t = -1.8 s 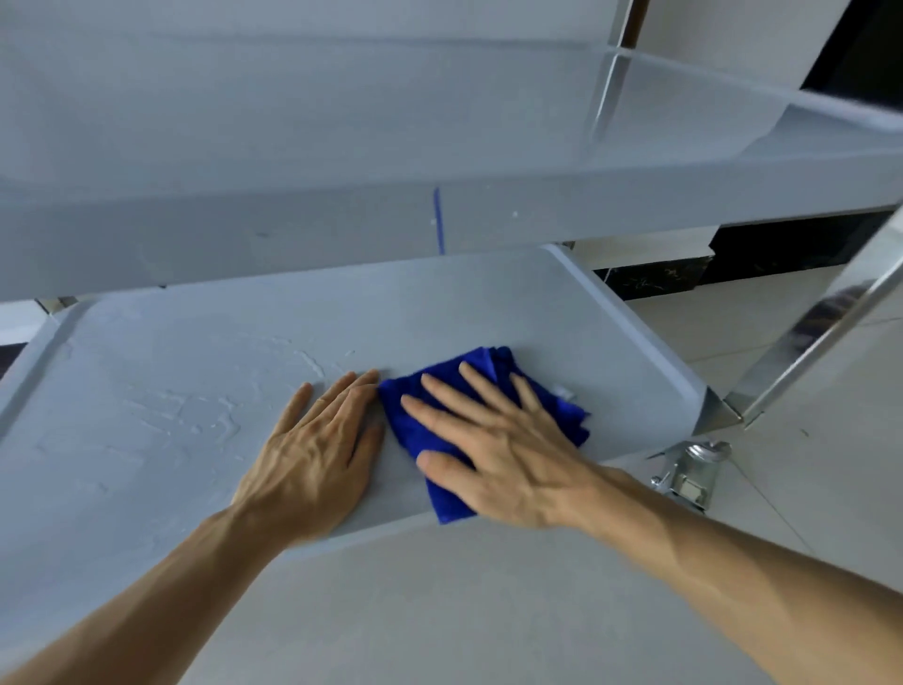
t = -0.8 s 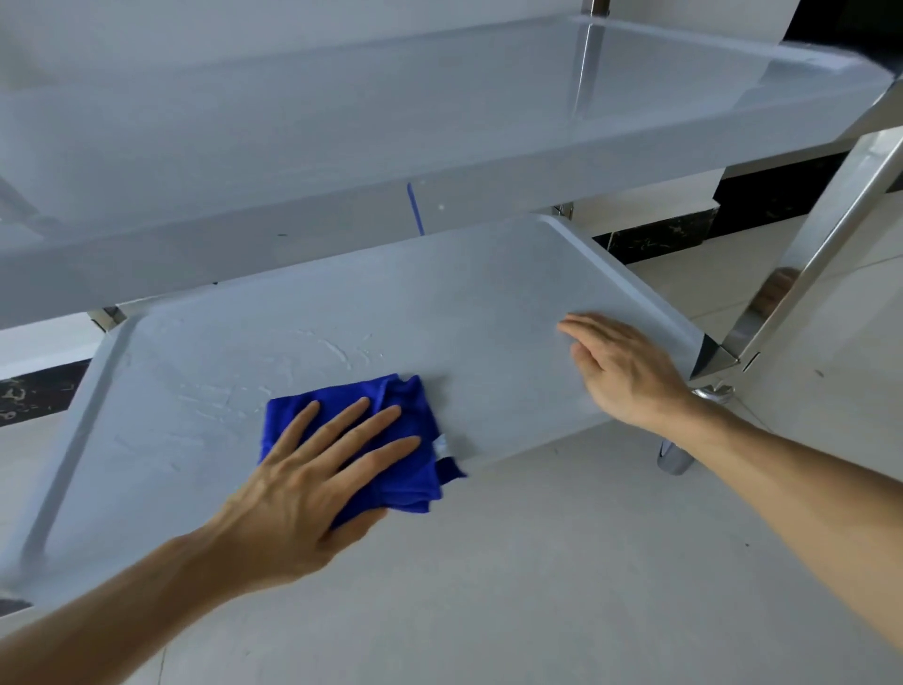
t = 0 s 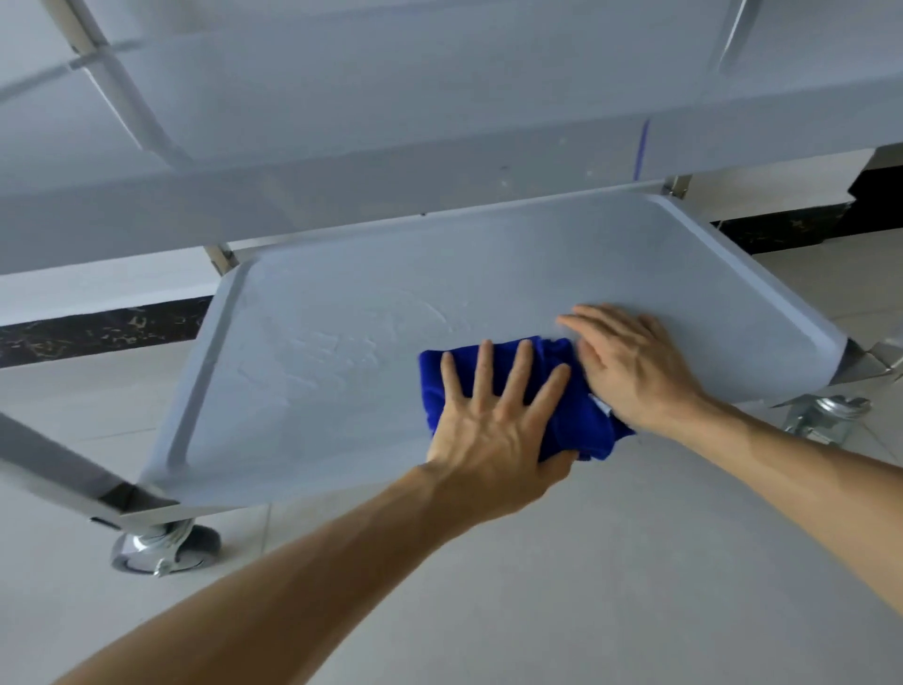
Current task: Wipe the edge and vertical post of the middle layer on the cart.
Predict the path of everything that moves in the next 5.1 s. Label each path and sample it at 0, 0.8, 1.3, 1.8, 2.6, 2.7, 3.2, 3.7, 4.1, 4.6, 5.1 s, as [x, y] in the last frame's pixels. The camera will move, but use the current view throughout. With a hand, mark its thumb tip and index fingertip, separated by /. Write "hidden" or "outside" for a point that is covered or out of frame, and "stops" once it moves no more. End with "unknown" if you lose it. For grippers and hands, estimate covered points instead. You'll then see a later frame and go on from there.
blue cleaning cloth: [519, 400] [489, 401] [236, 451] [385, 404] [306, 377] [286, 385] [407, 317] [407, 313] [500, 337] [363, 286] [461, 275]
left hand: [566, 450]/[555, 365] [548, 458]/[521, 363] [285, 505]/[272, 416] [449, 427]/[421, 349] [361, 392]/[338, 330] [326, 394]/[306, 333] [475, 323]/[438, 281] [458, 305]/[428, 269] [548, 359]/[545, 302] [416, 273]/[390, 247] [496, 271]/[492, 241]
right hand: [584, 345]/[569, 319] [586, 343]/[569, 316] [581, 341]/[566, 320] [582, 344]/[570, 322] [589, 343]/[573, 320] [587, 343]/[572, 320] [583, 342]/[570, 320] [590, 349]/[597, 307] [583, 339]/[615, 307] [582, 341]/[605, 322] [582, 344]/[610, 315]

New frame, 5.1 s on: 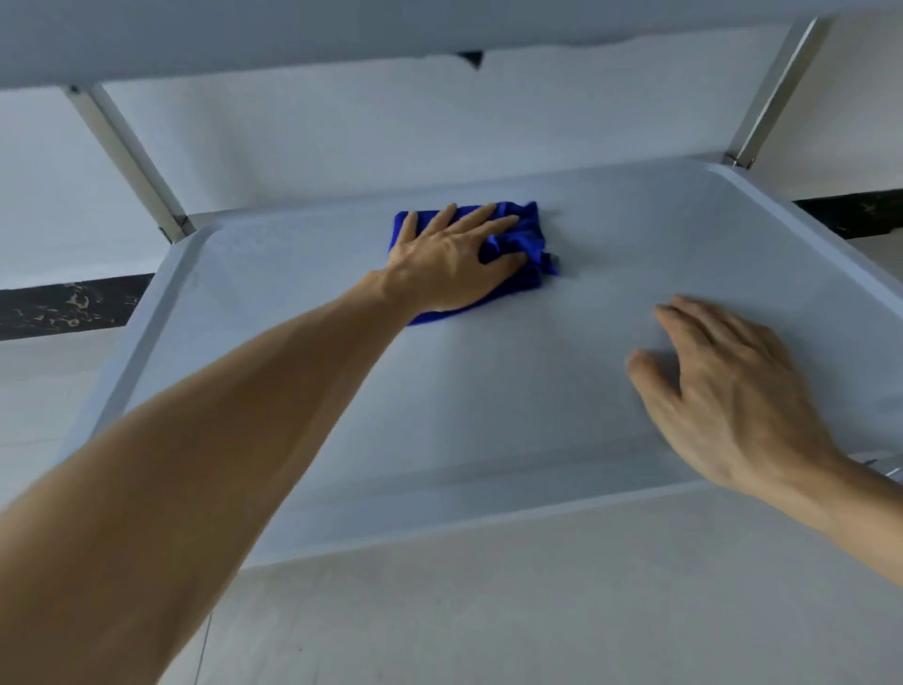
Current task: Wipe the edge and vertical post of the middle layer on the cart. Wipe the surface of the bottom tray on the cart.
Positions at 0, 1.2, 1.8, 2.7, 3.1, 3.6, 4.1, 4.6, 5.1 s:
blue cleaning cloth: [473, 257] [365, 240] [176, 289] [538, 480] [604, 488] [662, 629] outside outside outside
left hand: [519, 254]/[513, 214] [395, 242]/[396, 205] [203, 287]/[186, 264] [535, 563]/[612, 462] [606, 547]/[665, 446] [610, 471]/[651, 476] unknown
right hand: [643, 357]/[670, 317] [640, 360]/[667, 320] [641, 357]/[664, 319] [638, 342]/[657, 308] [663, 400]/[635, 392] [740, 645]/[630, 532] outside outside outside

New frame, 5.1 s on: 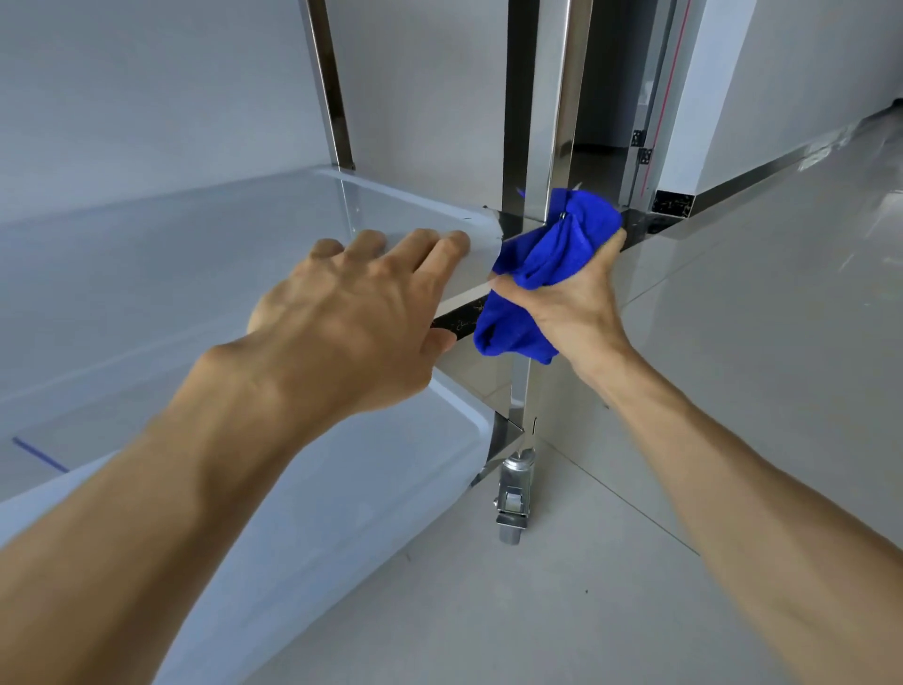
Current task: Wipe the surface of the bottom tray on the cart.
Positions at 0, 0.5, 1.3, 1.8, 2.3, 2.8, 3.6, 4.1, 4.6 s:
blue cleaning cloth: [543, 268] [524, 377] [527, 400] [491, 435] outside hidden hidden hidden outside
left hand: [461, 313]/[467, 216] [454, 292]/[470, 204] [459, 302]/[471, 211] [357, 395]/[403, 360] unknown
right hand: [491, 273]/[561, 231] [493, 375]/[510, 352] [507, 407]/[510, 384] [462, 447]/[466, 410] outside unknown

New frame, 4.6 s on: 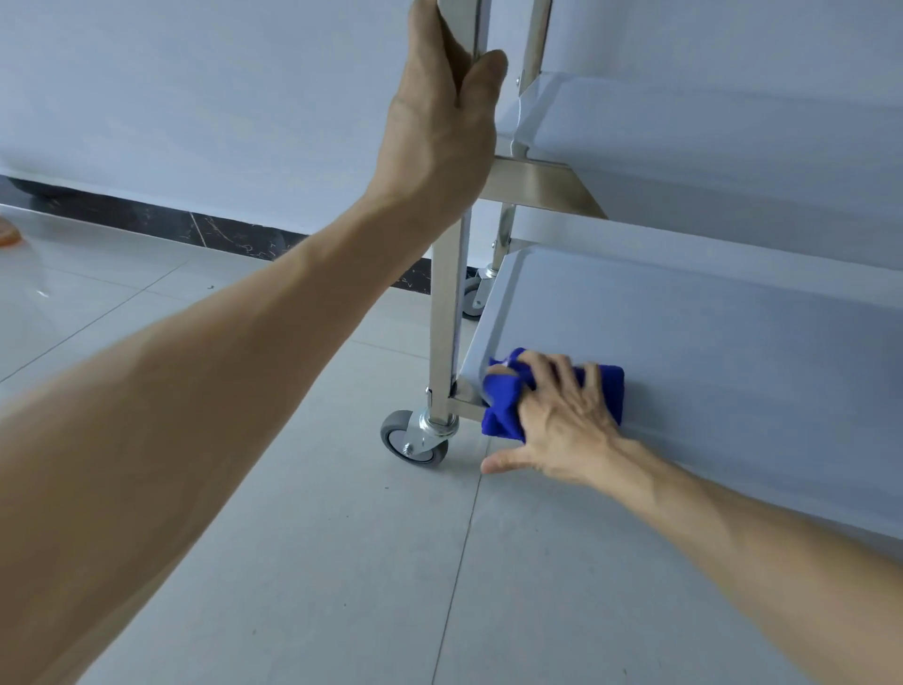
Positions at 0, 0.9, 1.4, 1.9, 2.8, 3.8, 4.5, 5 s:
blue cleaning cloth: [543, 395] hidden hidden [755, 454] outside hidden hidden hidden

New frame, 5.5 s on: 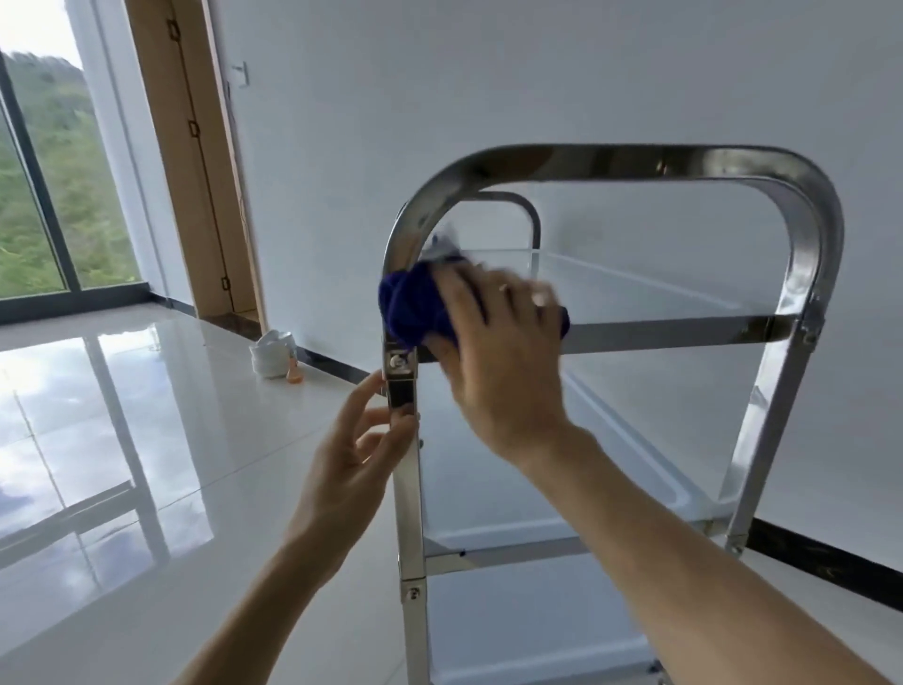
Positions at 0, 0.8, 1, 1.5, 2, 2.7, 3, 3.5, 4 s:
blue cleaning cloth: [449, 304] [485, 329] [517, 326] [516, 330] [658, 365] [452, 524] [575, 517] [489, 522] [523, 511]
left hand: [411, 422]/[401, 367] [403, 402]/[373, 342] [393, 403]/[367, 341] [394, 403]/[372, 340] [402, 433]/[387, 378] [391, 454]/[390, 418] [399, 455]/[398, 419] [376, 450]/[368, 414] [378, 447]/[386, 429]
right hand: [437, 321]/[445, 266] [427, 347]/[441, 300] [480, 343]/[488, 306] [468, 346]/[484, 306] [643, 368]/[655, 330] [423, 528]/[421, 509] [553, 495]/[558, 485] [465, 514]/[467, 496] [499, 503]/[502, 490]

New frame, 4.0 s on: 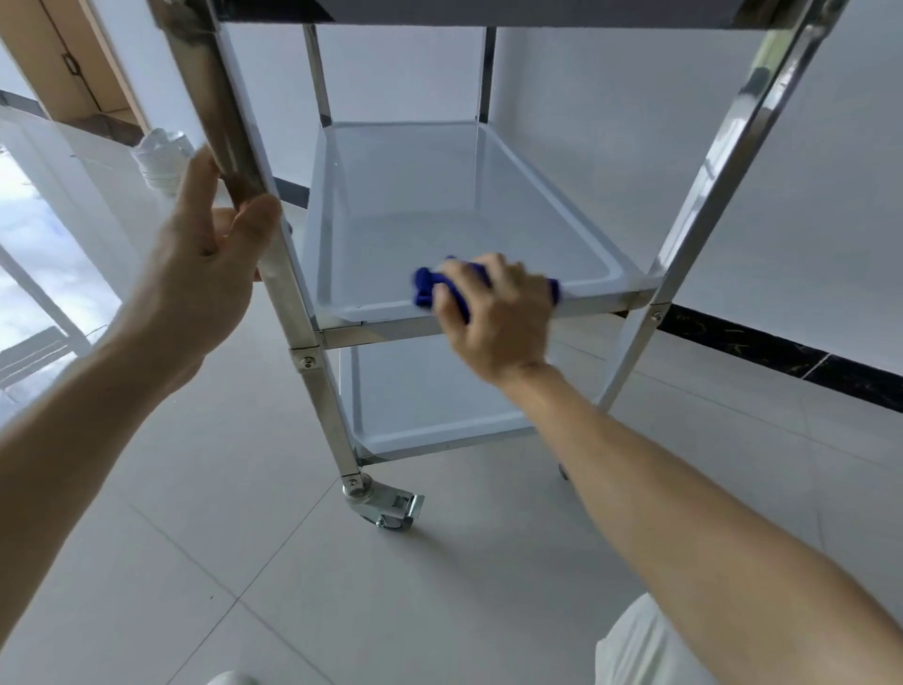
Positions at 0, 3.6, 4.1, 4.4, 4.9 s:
blue cleaning cloth: [477, 290] [487, 439] [580, 414] [692, 227] [611, 202]
right hand: [449, 282]/[452, 270] [493, 449]/[478, 418] [562, 414]/[580, 372] [676, 191]/[730, 159] [579, 164]/[637, 143]

